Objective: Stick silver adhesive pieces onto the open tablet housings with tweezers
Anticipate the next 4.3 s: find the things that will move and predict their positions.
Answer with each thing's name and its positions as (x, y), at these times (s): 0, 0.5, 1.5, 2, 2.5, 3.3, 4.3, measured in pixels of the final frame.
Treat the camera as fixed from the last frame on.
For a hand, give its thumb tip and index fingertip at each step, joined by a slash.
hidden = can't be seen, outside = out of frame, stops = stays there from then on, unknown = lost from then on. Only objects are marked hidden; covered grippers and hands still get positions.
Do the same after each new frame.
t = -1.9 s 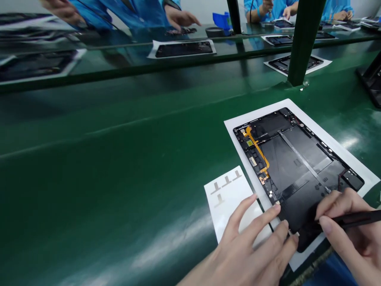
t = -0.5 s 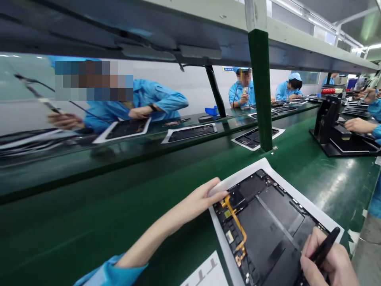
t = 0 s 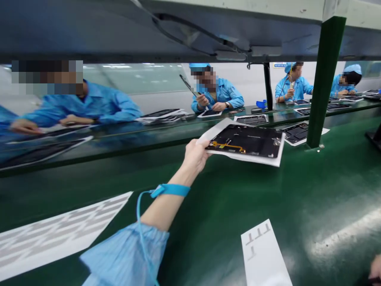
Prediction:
black tweezers: hidden (343, 213) hidden hidden (324, 214) (261, 207) (342, 256)
open black tablet housing on white sheet: (245, 142) (188, 165) stops
open black tablet housing on white sheet: (301, 132) (301, 132) (280, 134) (296, 165) (326, 225) stops
left hand: (215, 135)/(214, 136) (229, 179)/(230, 172) (267, 269)/(270, 249) (267, 256)/(272, 244) (268, 264)/(267, 229) (272, 263)/(266, 213) (286, 269)/(286, 241)

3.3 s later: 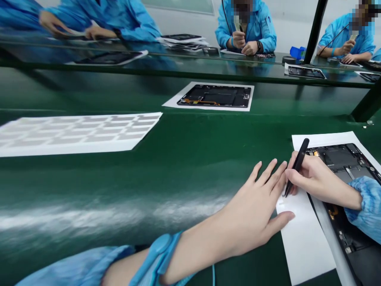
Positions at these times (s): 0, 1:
black tweezers: (297, 166) outside
left hand: (294, 216)/(292, 172) (327, 235)/(322, 207)
right hand: (284, 173)/(290, 177) outside

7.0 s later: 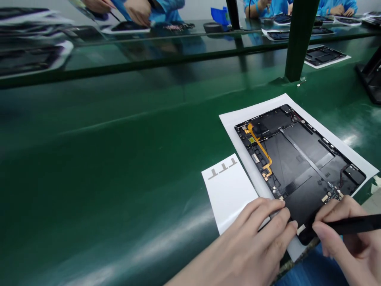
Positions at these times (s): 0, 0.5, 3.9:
black tweezers: (351, 226) (346, 213) (255, 109)
right hand: (314, 223)/(321, 246) (319, 223)/(321, 231) (246, 110)/(251, 114)

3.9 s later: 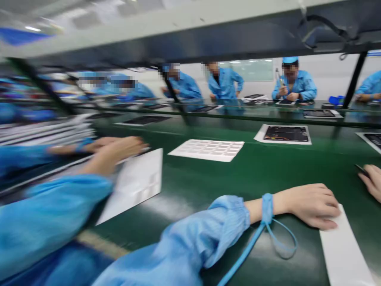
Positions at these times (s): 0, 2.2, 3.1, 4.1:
black tweezers: (363, 170) hidden (350, 187) outside
left hand: (338, 231)/(334, 222) (337, 261)/(349, 236) (334, 270)/(348, 230) (339, 256)/(354, 236)

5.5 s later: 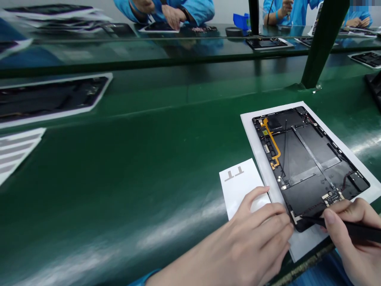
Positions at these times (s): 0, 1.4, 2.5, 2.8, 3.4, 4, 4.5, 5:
black tweezers: (345, 226) (343, 219) (344, 224) (346, 227) (341, 211) (346, 204) stops
left hand: (289, 242)/(295, 239) (287, 242)/(302, 229) (276, 228)/(293, 220) (280, 233)/(295, 223) (282, 235)/(287, 236) (283, 236)/(294, 222) (293, 234)/(299, 221) (287, 235)/(299, 227)
right hand: (322, 210)/(328, 230) (308, 209)/(315, 225) (314, 210)/(317, 233) (312, 216)/(317, 234) (313, 217)/(317, 220) (323, 201)/(325, 215) (321, 202)/(325, 214) (316, 203)/(321, 215)

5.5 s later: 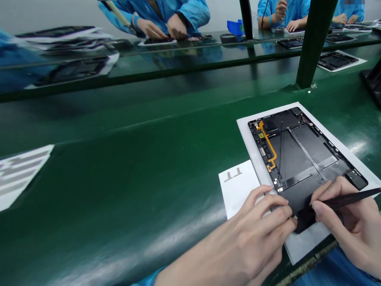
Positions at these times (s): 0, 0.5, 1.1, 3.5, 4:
open black tablet housing on white sheet: (304, 161) (304, 161) (304, 161) hidden (98, 57)

